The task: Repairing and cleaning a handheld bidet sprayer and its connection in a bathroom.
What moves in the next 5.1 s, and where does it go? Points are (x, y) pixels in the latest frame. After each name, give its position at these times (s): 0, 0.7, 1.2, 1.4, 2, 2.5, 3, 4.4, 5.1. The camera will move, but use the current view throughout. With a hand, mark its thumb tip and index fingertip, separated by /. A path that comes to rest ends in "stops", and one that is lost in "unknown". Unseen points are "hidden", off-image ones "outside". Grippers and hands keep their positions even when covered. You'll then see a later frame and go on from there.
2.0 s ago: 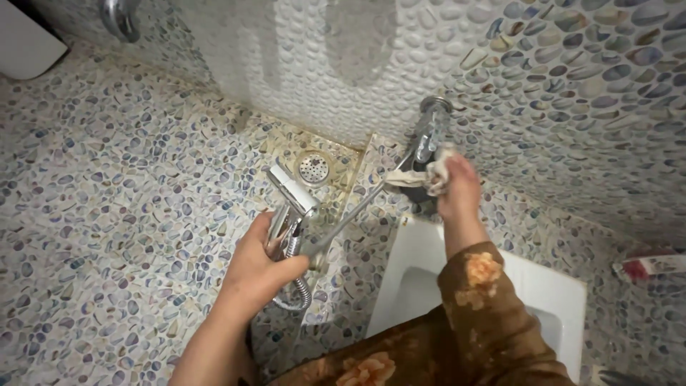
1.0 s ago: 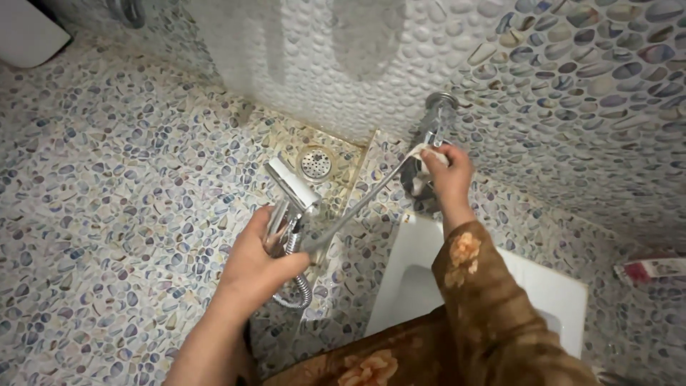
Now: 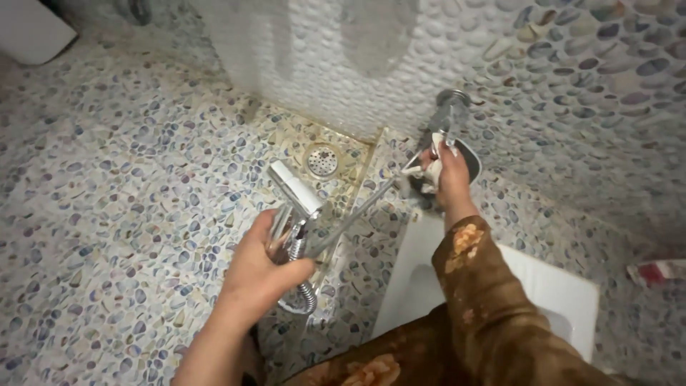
small white rag: (431, 166) (428, 176) (427, 169) (427, 173) (421, 165) (496, 116) (446, 91) (485, 126) (490, 95)
left hand: (308, 265)/(295, 217) (302, 269)/(292, 224) (302, 270)/(273, 216) (302, 270)/(273, 216) (307, 266)/(294, 215) (306, 270)/(292, 219) stops
right hand: (448, 141)/(435, 147) (453, 149)/(447, 145) (450, 152)/(437, 145) (455, 141)/(441, 141) (452, 133)/(441, 141) (534, 96)/(515, 92) (450, 89)/(462, 93) (499, 93)/(485, 102) (480, 102)/(473, 108)

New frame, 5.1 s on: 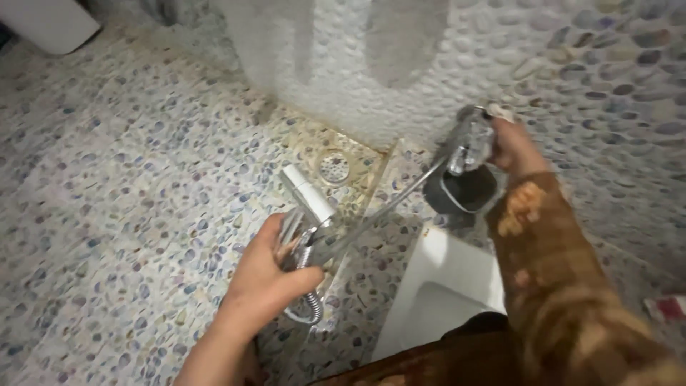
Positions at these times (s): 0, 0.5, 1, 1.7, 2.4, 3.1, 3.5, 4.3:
chrome handheld bidet sprayer with hose: (300, 222) (312, 211) (321, 203) (320, 206) (304, 221) (314, 219) (308, 219) (311, 228)
small white rag: (499, 114) (444, 137) (455, 133) (451, 145) (461, 175) (467, 168) (433, 195) (470, 217)
left hand: (316, 271)/(302, 221) (323, 264)/(306, 218) (334, 262)/(313, 213) (331, 264)/(311, 218) (318, 271)/(303, 221) (328, 272)/(314, 218) (324, 270)/(312, 223) (326, 280)/(313, 236)
right hand: (490, 120)/(482, 125) (455, 133)/(459, 123) (474, 143)/(473, 132) (459, 145)/(452, 143) (487, 139)/(477, 141) (478, 146)/(465, 146) (462, 170)/(442, 177) (472, 227)/(480, 221)

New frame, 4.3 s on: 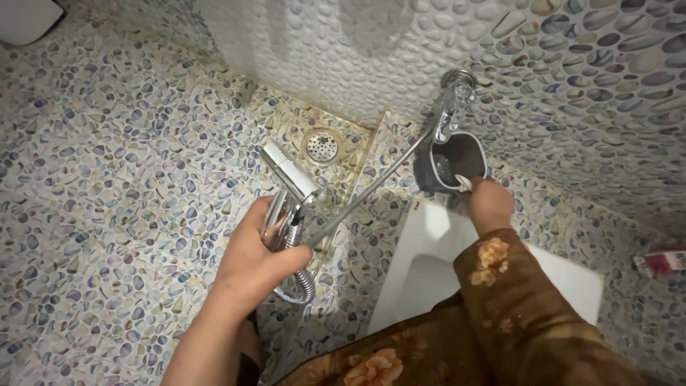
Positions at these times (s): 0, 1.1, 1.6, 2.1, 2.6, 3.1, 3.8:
chrome handheld bidet sprayer with hose: (286, 200) (284, 195) (303, 196) (282, 174) (295, 188) (269, 174) (237, 176)
small white rag: (463, 183) (365, 175) (308, 165) (298, 171) (285, 144) (271, 145) (257, 138)
left hand: (303, 251)/(291, 209) (298, 248)/(284, 206) (302, 241)/(282, 212) (282, 197)/(264, 199) (286, 197)/(293, 208) (260, 180)/(278, 212) (221, 169)/(250, 209)
right hand: (465, 194)/(473, 187) (375, 154)/(358, 145) (322, 153)/(306, 146) (317, 142)/(286, 139) (302, 123)/(266, 130) (279, 138)/(272, 122) (255, 121)/(243, 112)

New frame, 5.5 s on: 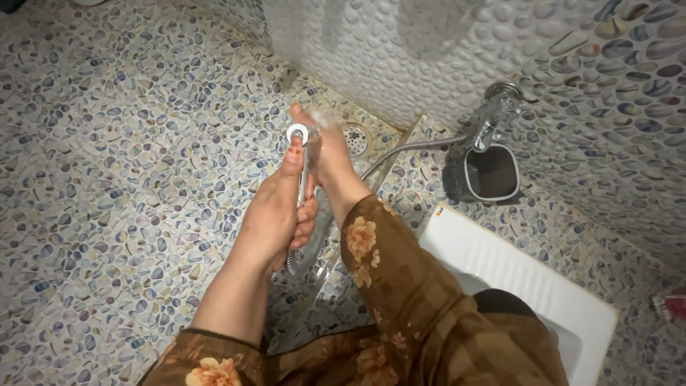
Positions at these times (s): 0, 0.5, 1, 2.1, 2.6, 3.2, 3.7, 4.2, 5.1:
chrome handheld bidet sprayer with hose: (301, 158) (302, 158) (296, 161) (300, 162) (302, 161) (300, 160) (304, 161) (282, 158) (252, 149)
small white rag: (322, 120) (314, 119) (311, 120) (312, 139) (315, 138) (320, 138) (317, 122) (321, 139) outside
left hand: (289, 148)/(308, 192) (289, 147)/(307, 193) (285, 151)/(303, 197) (288, 150)/(305, 197) (290, 150)/(306, 198) (287, 151)/(305, 196) (291, 151)/(310, 195) (262, 150)/(295, 186) (237, 156)/(275, 184)
right hand: (298, 108)/(298, 112) (324, 118)/(312, 110) (295, 118)/(295, 96) (298, 122)/(296, 100) (307, 117)/(301, 130) (319, 119)/(301, 118) (294, 119)/(290, 121) (316, 147)/(308, 138) outside

